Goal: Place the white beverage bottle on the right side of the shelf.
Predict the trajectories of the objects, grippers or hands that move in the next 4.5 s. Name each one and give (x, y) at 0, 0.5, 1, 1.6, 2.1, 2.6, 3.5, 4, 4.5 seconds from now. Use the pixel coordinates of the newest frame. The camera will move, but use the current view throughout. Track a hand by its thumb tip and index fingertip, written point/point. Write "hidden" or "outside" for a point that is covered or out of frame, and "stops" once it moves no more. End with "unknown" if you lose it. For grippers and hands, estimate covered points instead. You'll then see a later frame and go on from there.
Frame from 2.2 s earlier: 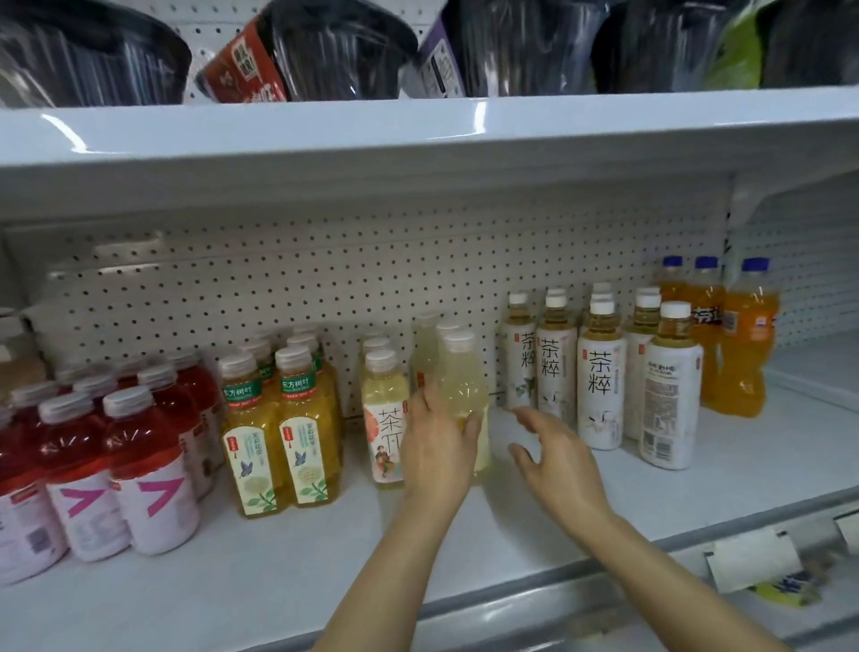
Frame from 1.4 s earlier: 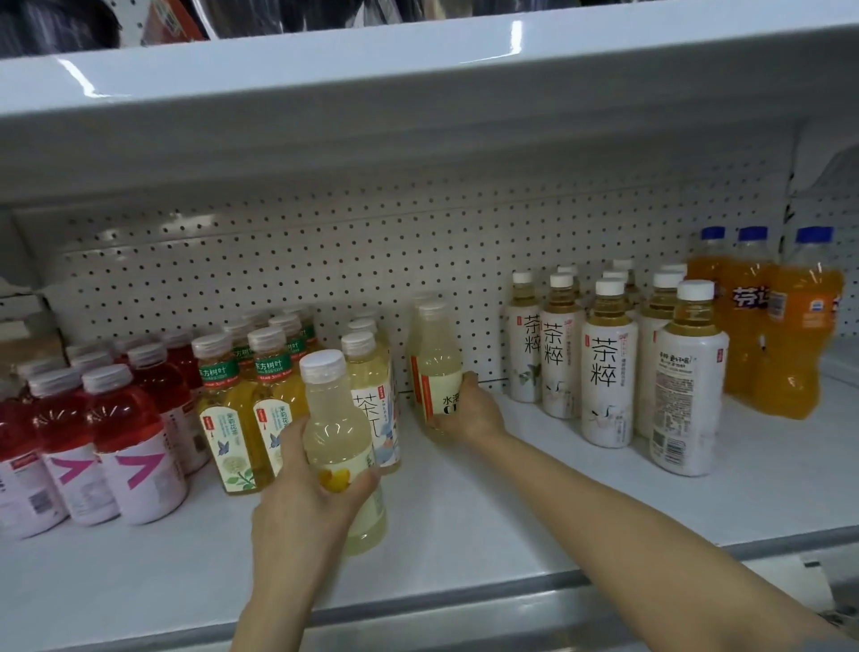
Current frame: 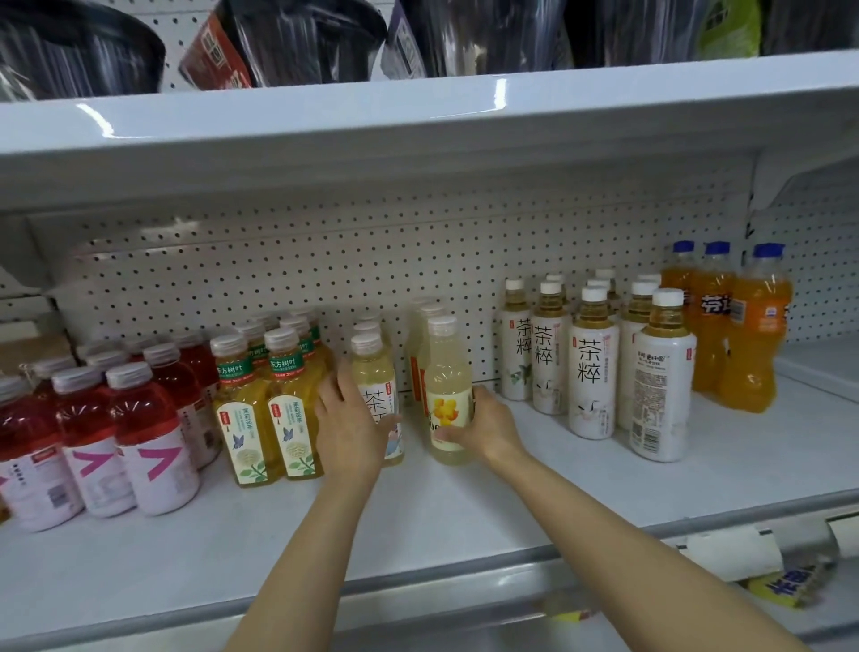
pale lemon drink bottle: (447, 393) (443, 384) (450, 328) stops
white-label tea bottle 1: (592, 366) (592, 366) (592, 366) (576, 370) (463, 409) (473, 389) stops
white-label tea bottle 2: (662, 378) (662, 378) (662, 378) (662, 378) (672, 376) (791, 366) (788, 365) (798, 352) (801, 361)
white-label tea bottle 3: (635, 343) (635, 343) (635, 343) (635, 343) (635, 343) (635, 343) (542, 416) (507, 416) (506, 419)
white-label tea bottle with green leaf: (648, 280) (648, 280) (648, 280) (648, 280) (648, 280) (648, 280) (648, 280) (648, 280) (643, 343)
left hand: (402, 419)/(343, 361) (399, 411)/(338, 361) (561, 383)/(521, 344) (603, 371)/(552, 355) (483, 406)/(432, 391) (650, 347)/(585, 310) (566, 403)/(509, 367) (536, 413)/(475, 365) (540, 436)/(474, 365)
right hand: (431, 434)/(460, 400) (433, 437)/(463, 411) (607, 430)/(615, 402) (651, 394)/(710, 334) (643, 382)/(688, 338) (755, 367)/(817, 331) (753, 374)/(808, 334) (755, 364)/(820, 317) (620, 358)/(650, 332)

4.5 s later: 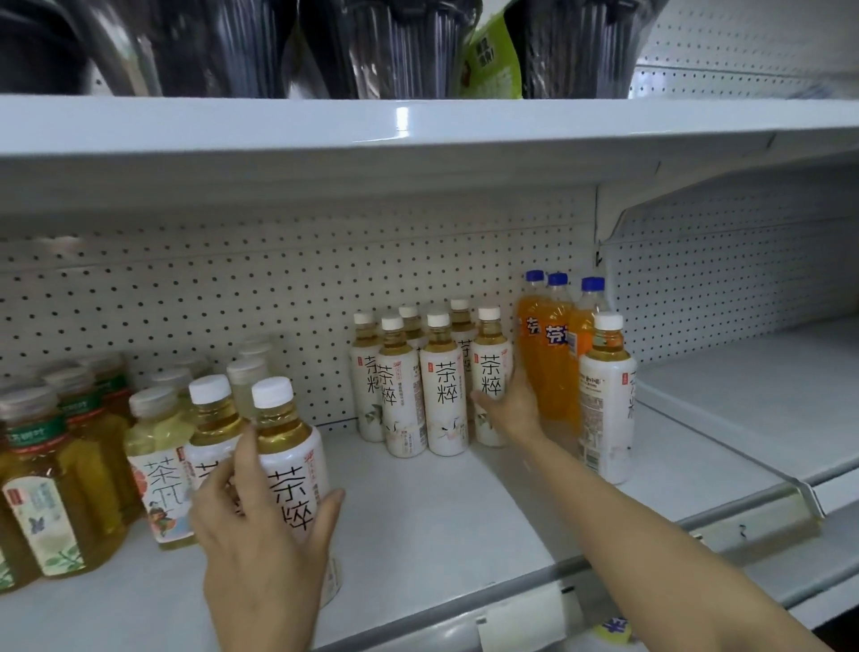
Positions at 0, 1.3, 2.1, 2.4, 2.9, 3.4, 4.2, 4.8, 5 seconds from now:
white-label tea bottle 3: (291, 491) (308, 498) stops
white-label tea bottle with green leaf: (491, 376) (386, 507) (385, 499) (385, 499) (385, 499) (385, 499) (379, 481) (392, 421) (383, 399)
white-label tea bottle 4: (444, 386) (443, 386) (426, 442) (422, 451) (420, 460) (420, 460) (418, 448) (447, 416) (438, 399)
white-label tea bottle 5: (400, 390) (400, 390) (400, 390) (400, 390) (396, 340) (453, 382) (480, 372) stops
left hand: (344, 502)/(251, 429) (411, 448)/(371, 364) (436, 368)/(399, 288) (432, 370)/(430, 322) (407, 377)/(422, 329) (408, 380)/(424, 333) (430, 528)/(322, 432) (421, 464)/(370, 445) (409, 431)/(368, 420)
right hand: (470, 393)/(502, 363) (440, 403)/(473, 375) (413, 496)/(423, 445) (412, 502)/(412, 453) (400, 400)/(410, 396) (445, 417)/(457, 397) (429, 509)/(435, 426) (440, 463)/(455, 416) (430, 441)/(446, 401)

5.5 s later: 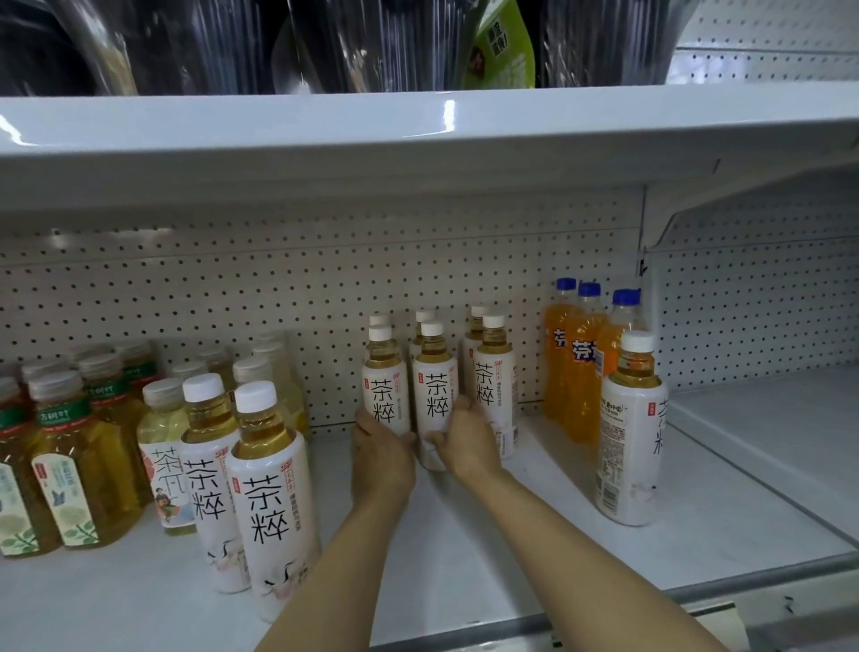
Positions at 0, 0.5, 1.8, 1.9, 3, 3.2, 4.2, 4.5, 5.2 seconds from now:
white-label tea bottle 1: (212, 487) (212, 487) (212, 487) (212, 487) (212, 487) (209, 486) (496, 441) (510, 413) (496, 408)
white-label tea bottle 2: (631, 430) (631, 430) (631, 430) (631, 430) (446, 413) (445, 412) (440, 409) (444, 413) (447, 412)
white-label tea bottle 3: (272, 503) (272, 503) (353, 477) (373, 454) (377, 424) (377, 424) (377, 424) (380, 414) (399, 414)
white-label tea bottle with green leaf: (385, 397) (385, 393) (385, 336) stops
white-label tea bottle 4: (435, 397) (432, 391) (429, 339) stops
left hand: (413, 430)/(368, 410) (411, 427)/(370, 414) (392, 517)/(334, 490) (407, 489)/(356, 466) (360, 453)/(309, 410) (264, 481)/(156, 464) (495, 460)/(408, 393) (459, 445)/(343, 397) (489, 431)/(385, 367)
right hand: (428, 430)/(455, 406) (425, 427)/(452, 411) (629, 476)/(693, 423) (627, 478)/(677, 417) (422, 459)/(471, 423) (421, 460)/(468, 422) (480, 491)/(506, 438) (497, 460)/(515, 415) (552, 434)/(580, 393)

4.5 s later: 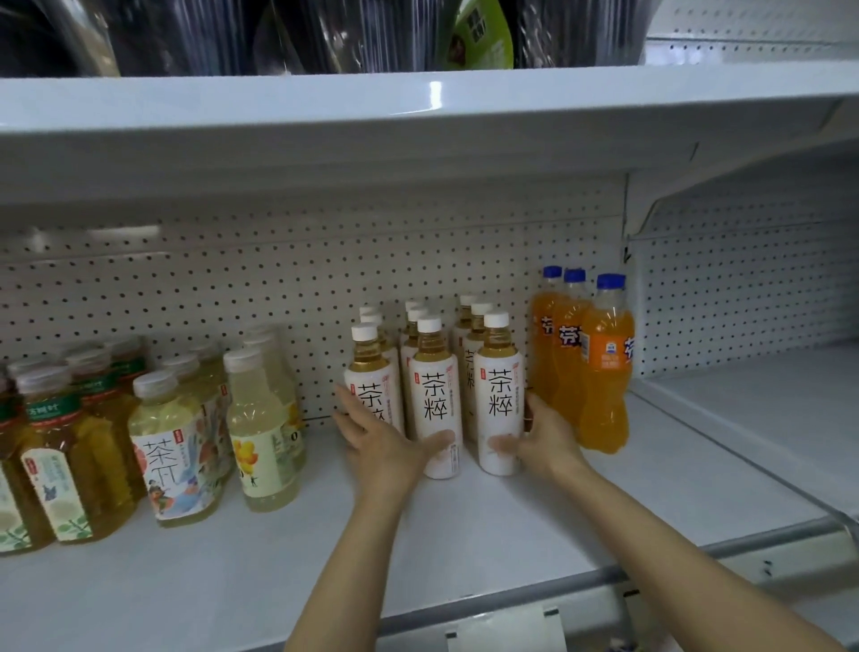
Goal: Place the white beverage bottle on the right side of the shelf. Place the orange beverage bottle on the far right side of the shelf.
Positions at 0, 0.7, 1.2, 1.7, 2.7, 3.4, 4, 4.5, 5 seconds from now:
left hand: (451, 430)/(335, 386) (479, 414)/(376, 353) (618, 406)/(543, 336) (619, 391)/(559, 334) (422, 413)/(372, 383) (453, 432)/(359, 358) (441, 440)/(345, 362) (299, 522)/(223, 405) (200, 497)/(145, 404)
right hand: (488, 444)/(505, 399) (541, 416)/(567, 376) (580, 408)/(611, 374) (575, 404)/(583, 377) (466, 410)/(493, 349) (447, 402)/(507, 336) (446, 418)/(506, 347) (308, 492)/(346, 391) (281, 468)/(260, 399)

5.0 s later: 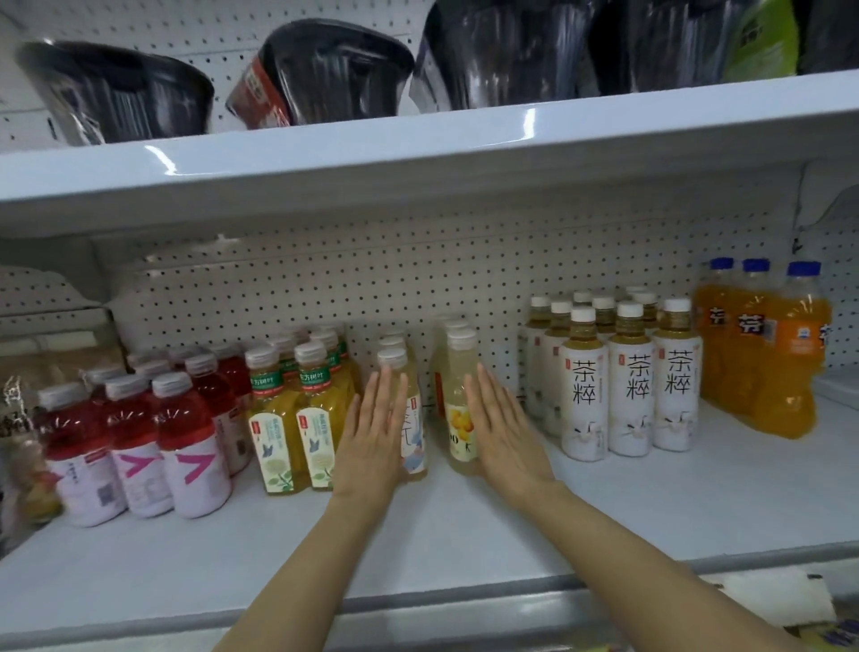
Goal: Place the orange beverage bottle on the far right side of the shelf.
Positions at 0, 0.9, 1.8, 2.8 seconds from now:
left hand: (421, 458)/(393, 374) (300, 479)/(257, 388) (222, 513)/(199, 412) (147, 512)/(56, 412)
right hand: (497, 436)/(478, 374) (341, 475)/(324, 403) (252, 488)/(249, 404) (176, 488)/(174, 403)

